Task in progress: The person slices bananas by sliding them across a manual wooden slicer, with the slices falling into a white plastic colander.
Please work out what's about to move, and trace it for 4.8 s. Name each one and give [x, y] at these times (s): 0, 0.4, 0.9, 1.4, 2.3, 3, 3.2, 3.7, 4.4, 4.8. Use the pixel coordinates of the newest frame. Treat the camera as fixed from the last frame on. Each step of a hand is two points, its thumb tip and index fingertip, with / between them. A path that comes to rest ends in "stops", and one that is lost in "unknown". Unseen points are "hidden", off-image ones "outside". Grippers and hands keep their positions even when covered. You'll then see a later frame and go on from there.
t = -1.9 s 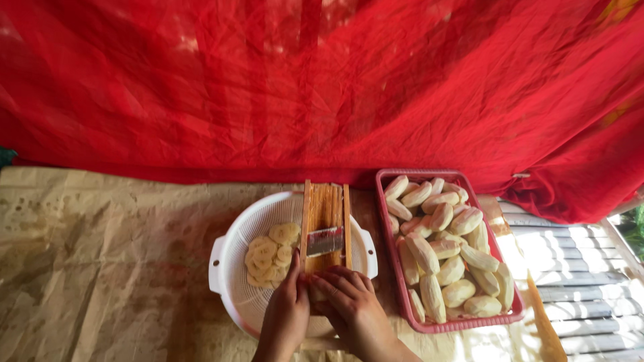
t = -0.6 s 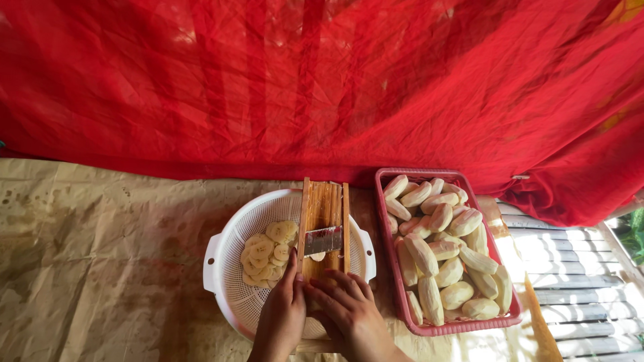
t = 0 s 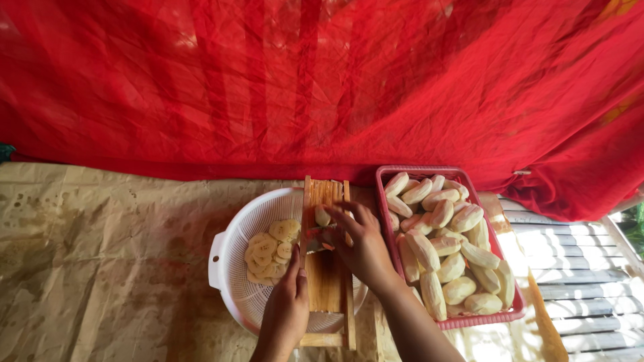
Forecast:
small peeled banana piece: [322, 215] [323, 214] [323, 214] [323, 214] hidden hidden [319, 209] [316, 224] [311, 245] [311, 230]
left hand: [303, 269]/[295, 243] [305, 268]/[297, 240] [305, 271]/[299, 248] [287, 268]/[295, 249] [298, 276]/[289, 248] stops
right hand: [328, 239]/[329, 214] [336, 253]/[331, 245] [350, 258]/[334, 241] [344, 263]/[340, 241] [312, 296]/[305, 264] [320, 282]/[310, 254] [321, 220]/[316, 200] [316, 292]/[309, 262] [317, 259]/[310, 240] [316, 291]/[307, 264]

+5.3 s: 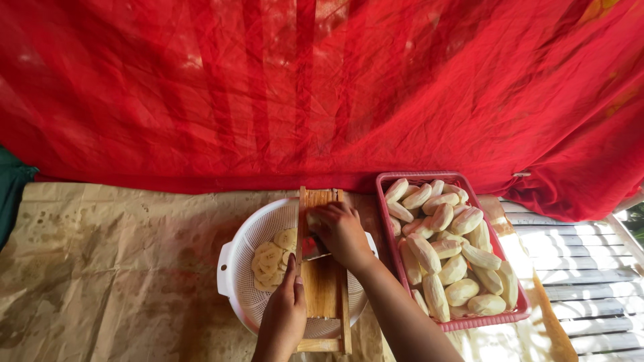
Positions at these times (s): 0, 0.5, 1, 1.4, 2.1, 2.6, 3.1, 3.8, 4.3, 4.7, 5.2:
small peeled banana piece: [313, 218] [314, 242] [316, 226] [316, 226] [322, 273] [321, 250] [318, 235] [316, 240] [322, 263] [325, 260] [322, 245]
right hand: [315, 231]/[311, 212] [315, 249]/[310, 228] [318, 250]/[318, 235] [322, 260]/[325, 252] [321, 287]/[319, 263] [316, 263]/[316, 236] [315, 248]/[318, 226] [324, 253]/[328, 244] [322, 275]/[319, 250] [320, 278]/[318, 247] [317, 258]/[316, 232]

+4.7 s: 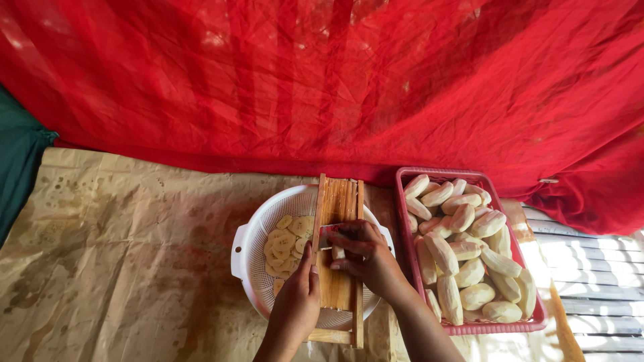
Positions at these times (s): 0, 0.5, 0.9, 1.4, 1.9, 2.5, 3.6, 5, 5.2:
small peeled banana piece: [338, 252] [336, 237] [334, 237] [336, 253] [339, 228] [334, 263] [330, 250] hidden hidden
left hand: [315, 268]/[309, 242] [314, 268]/[306, 243] [314, 269]/[305, 248] [316, 268]/[308, 243] [313, 270]/[304, 247] [317, 267]/[307, 241] [315, 269]/[307, 244] [334, 270]/[332, 265] [338, 262]/[341, 252]
right hand: [332, 270]/[331, 239] [330, 250]/[330, 223] [332, 256]/[329, 229] [331, 262]/[330, 237] [335, 239]/[335, 214] [330, 274]/[329, 252] [328, 256]/[327, 236] [350, 288]/[347, 270] [350, 289]/[349, 272]

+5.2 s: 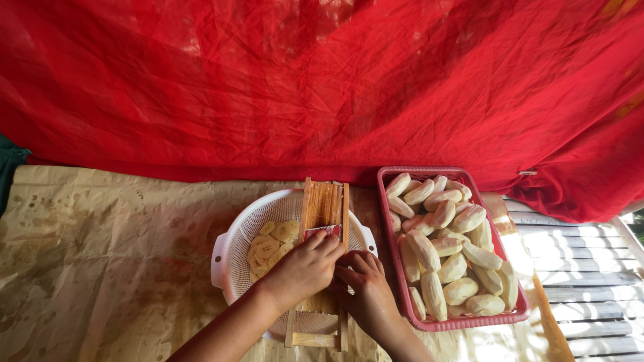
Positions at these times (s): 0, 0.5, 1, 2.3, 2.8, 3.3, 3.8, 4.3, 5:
small peeled banana piece: hidden hidden hidden [311, 260] [315, 231] [322, 233] [317, 250] stops
left hand: [321, 263]/[324, 252] [321, 249]/[319, 244] [313, 254]/[310, 257] [301, 268]/[292, 249] [299, 269]/[291, 256] [299, 268]/[293, 252] [300, 269]/[294, 252] [301, 269]/[292, 248] [300, 270]/[294, 254]
right hand: [334, 289]/[332, 273] [326, 284]/[327, 264] [327, 281]/[328, 260] [309, 271]/[305, 251] [316, 241]/[314, 223] [321, 240]/[318, 222] [316, 261]/[314, 245] stops

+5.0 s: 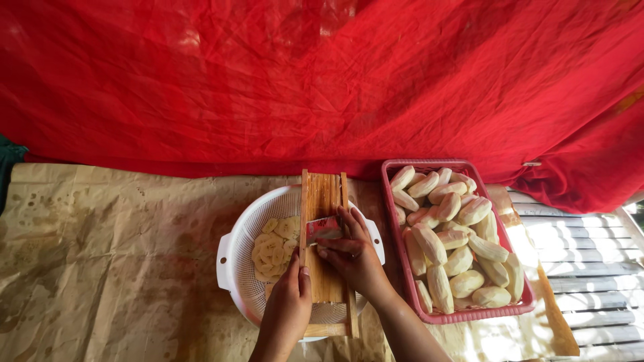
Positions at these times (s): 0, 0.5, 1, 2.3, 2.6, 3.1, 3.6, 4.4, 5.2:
wooden slicer with metal blade: [325, 250] [324, 250] [325, 247] [325, 251] [321, 266] [258, 230] [274, 247] [304, 250] [304, 255]
small peeled banana piece: [321, 247] [319, 231] hidden hidden hidden hidden hidden hidden hidden
left hand: [306, 268]/[299, 250] [306, 267]/[297, 247] [305, 266]/[298, 247] [306, 270]/[299, 249] [295, 280]/[295, 259] [228, 249]/[251, 246] [239, 262]/[251, 249] [284, 273]/[271, 252] [287, 276]/[269, 252]
right hand: [321, 255]/[319, 239] [320, 232]/[318, 218] [321, 254]/[318, 243] [324, 232]/[325, 224] [350, 187]/[350, 180] [334, 249]/[329, 241] [315, 344]/[310, 323] [405, 207]/[402, 195] [488, 253]/[489, 239]

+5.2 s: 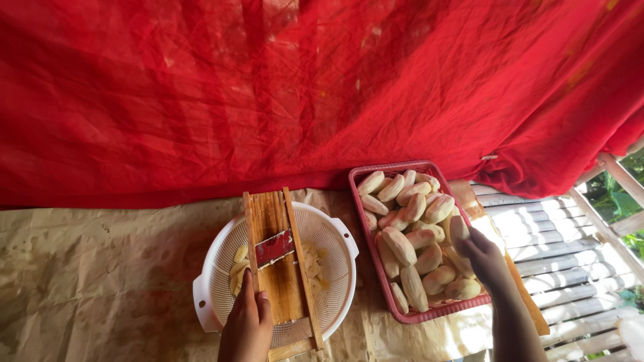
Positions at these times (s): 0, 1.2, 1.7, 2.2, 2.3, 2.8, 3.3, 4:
whole peeled banana: [459, 233] [253, 247] [256, 215] [256, 223] [255, 223] [255, 217] [262, 260] [259, 222]
left hand: [263, 293]/[243, 272] [267, 281]/[250, 257] [268, 283]/[250, 257] [267, 286]/[254, 259] [267, 284]/[251, 259] [269, 285]/[256, 257] stops
right hand: [455, 242]/[455, 229] [284, 263]/[271, 234] [270, 221]/[265, 198] [272, 233]/[267, 211] [271, 233]/[264, 208] [269, 228]/[261, 204] [282, 283]/[274, 259] [274, 232]/[267, 214]

